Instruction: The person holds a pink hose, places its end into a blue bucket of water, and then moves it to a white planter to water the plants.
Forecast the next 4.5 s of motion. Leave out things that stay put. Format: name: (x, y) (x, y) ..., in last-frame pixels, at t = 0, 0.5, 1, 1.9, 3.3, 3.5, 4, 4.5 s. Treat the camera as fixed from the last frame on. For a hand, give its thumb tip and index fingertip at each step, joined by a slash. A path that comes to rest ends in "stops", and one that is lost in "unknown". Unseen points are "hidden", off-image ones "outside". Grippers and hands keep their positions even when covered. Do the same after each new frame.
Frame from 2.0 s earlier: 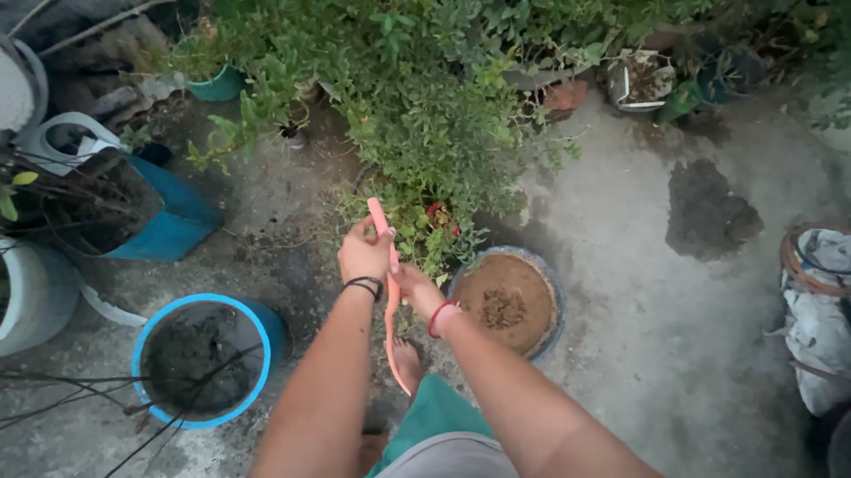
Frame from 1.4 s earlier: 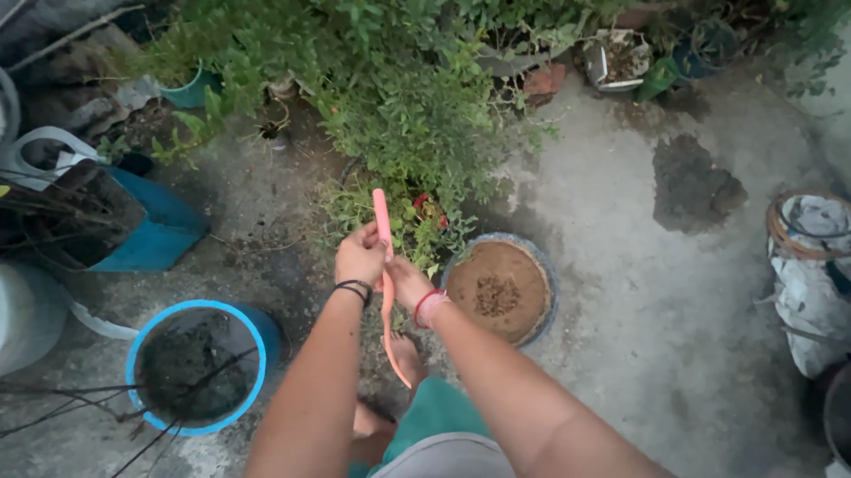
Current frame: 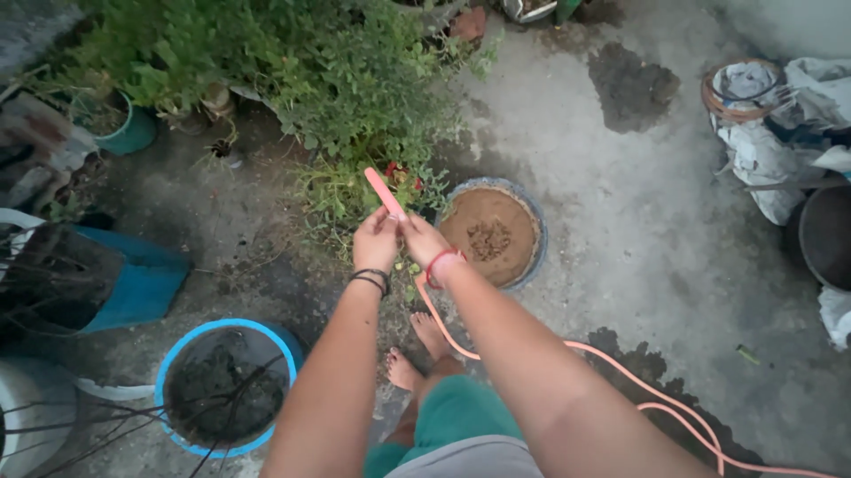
pink garden hose: (396, 211) (412, 220) (425, 233) (413, 219) stops
left hand: (393, 215)/(392, 207) (404, 211)/(397, 198) (405, 206)/(388, 187) (399, 206)/(388, 194) (397, 213)/(389, 203) (393, 210)/(382, 197) (395, 212)/(383, 199) (397, 212)/(379, 188)
right hand: (402, 218)/(394, 229) (418, 223)/(417, 248) (433, 231)/(434, 260) (417, 215)/(425, 247) (411, 215)/(411, 240) (411, 221)/(409, 243) (412, 220)/(412, 244) (412, 218)/(415, 247)

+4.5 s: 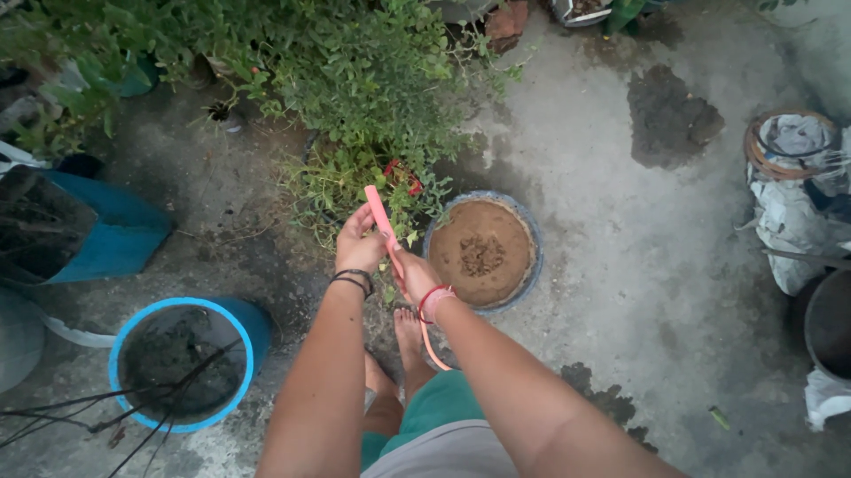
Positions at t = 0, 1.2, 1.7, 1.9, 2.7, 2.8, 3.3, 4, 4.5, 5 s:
left hand: (383, 233)/(370, 204) (376, 222)/(372, 213) (377, 222)/(373, 211) (378, 224)/(372, 212) (376, 222)/(371, 211) stops

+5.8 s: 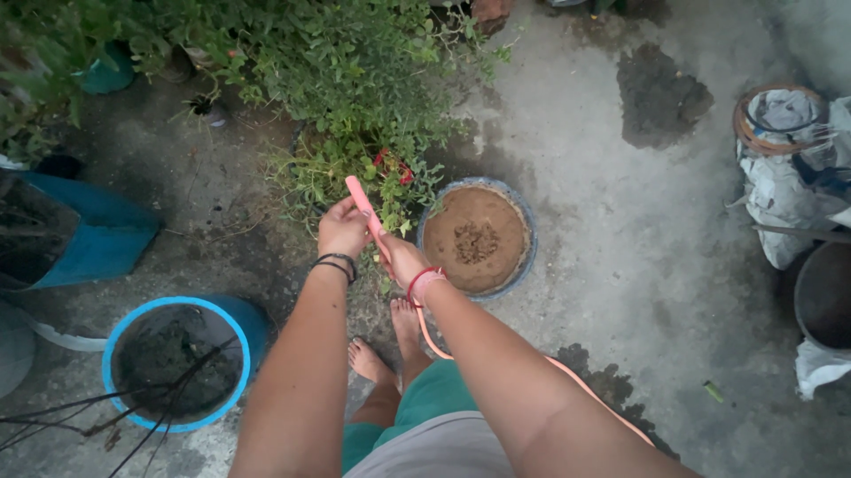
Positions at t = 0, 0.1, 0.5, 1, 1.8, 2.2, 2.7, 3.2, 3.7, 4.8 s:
left hand: (366, 212)/(358, 197) (366, 211)/(359, 197) (365, 211)/(358, 193) (363, 207)/(349, 178) (361, 210)/(341, 171) (359, 211)/(326, 176) (360, 205)/(352, 185) stops

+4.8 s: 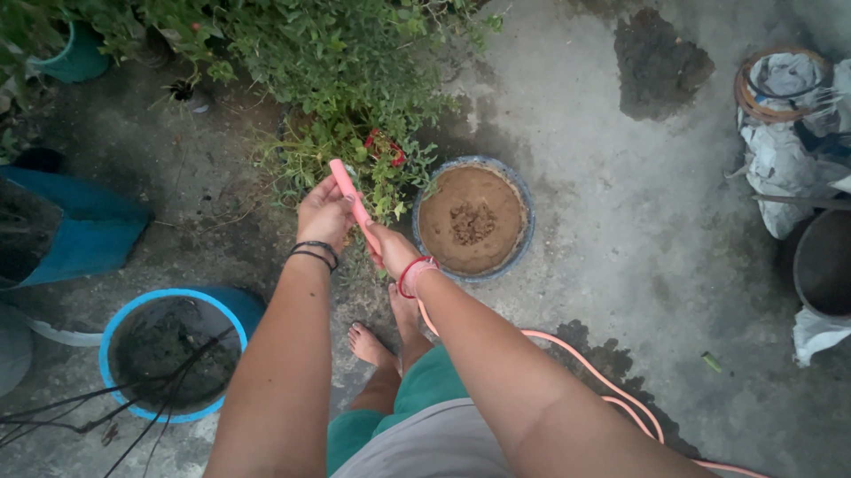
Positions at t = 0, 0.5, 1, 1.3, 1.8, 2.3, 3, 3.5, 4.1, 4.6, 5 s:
pink garden hose: (366, 224) (366, 224) (365, 225) (339, 237) (293, 300) (275, 334) (271, 383) (249, 391) (233, 440) (206, 434) (183, 408)
left hand: (351, 198)/(341, 173) (350, 197)/(342, 173) (346, 199)/(335, 173) (313, 222)/(290, 194) (265, 302)/(236, 290) (222, 336)/(219, 325) (206, 350)/(218, 344) (209, 358)/(208, 346) (196, 392)/(184, 375) (181, 392)/(179, 372) (171, 380)/(173, 362)
right hand: (369, 222)/(369, 251) (369, 222)/(369, 251) (368, 220)/(369, 250) (341, 233)/(352, 263) (296, 298)/(321, 312) (276, 335)/(302, 346) (275, 386)/(291, 396) (251, 398)/(276, 415) (231, 428)/(240, 417) (198, 424)/(208, 434) (173, 407)/(192, 429)

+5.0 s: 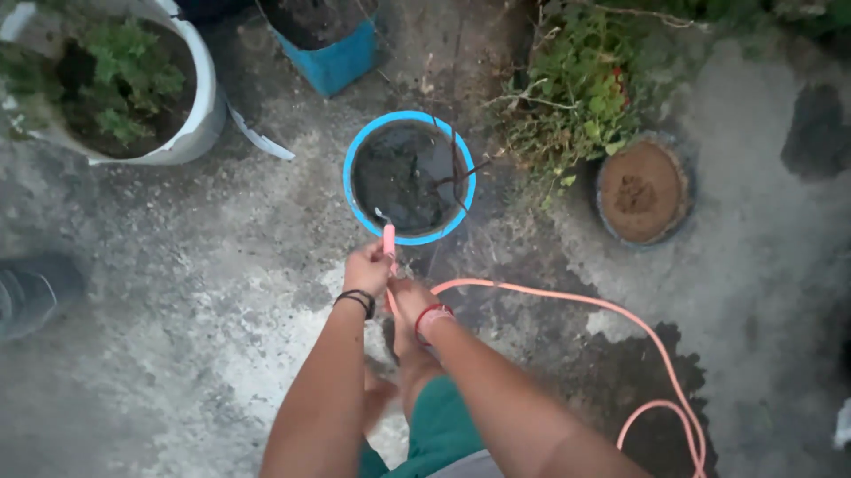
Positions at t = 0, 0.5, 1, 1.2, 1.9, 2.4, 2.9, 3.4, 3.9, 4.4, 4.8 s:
pink garden hose: (391, 281) (360, 279) (329, 243) (309, 257) (304, 238) (301, 239) (299, 235) (298, 237) (298, 238) (298, 229) (295, 223)
left hand: (391, 255)/(390, 241) (382, 237)/(381, 241) (337, 221)/(340, 211) (333, 223)/(338, 211) (330, 208)/(339, 198) (323, 213)/(331, 198) (323, 214)/(334, 205) (324, 213)/(337, 200) (324, 217)/(337, 190) (319, 200)/(326, 172) (319, 190)/(324, 171)
right hand: (388, 277)/(390, 301) (359, 270)/(355, 282) (321, 249)/(324, 257) (326, 245)/(329, 249) (357, 198)/(344, 189) (349, 212)/(349, 197) (355, 213)/(347, 198) (346, 209)/(340, 202) (341, 213)/(335, 201) (323, 209)/(323, 201) (307, 206)/(308, 201)

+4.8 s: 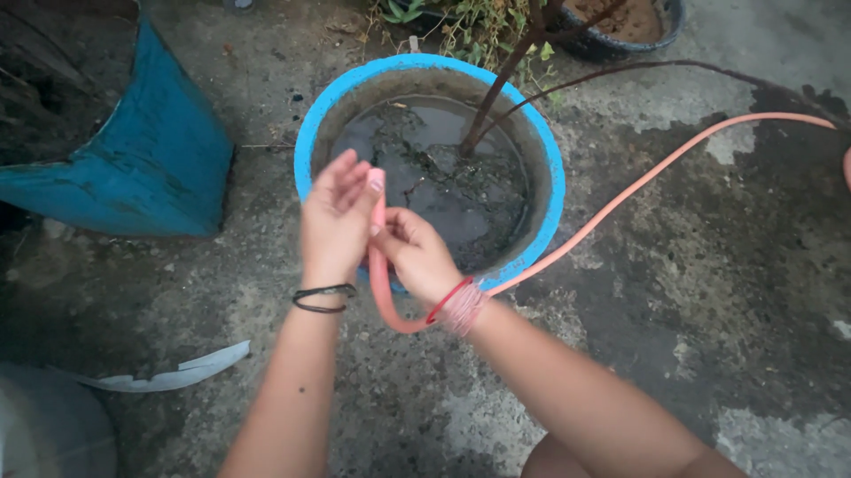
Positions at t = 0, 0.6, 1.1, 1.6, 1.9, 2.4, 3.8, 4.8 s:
left hand: (375, 183)/(355, 156) (358, 182)/(356, 162) (346, 179)/(355, 162) (348, 181)/(356, 166) (371, 193)/(371, 169) (376, 191)/(372, 162) (371, 189)/(379, 168) (375, 189)/(381, 171)
right hand: (375, 227)/(366, 223) (382, 211)/(365, 209) (379, 211)/(383, 178) (376, 212)/(389, 176) (378, 214)/(389, 180) (381, 217)/(395, 172) (379, 223)/(388, 174) (379, 215)/(387, 176)

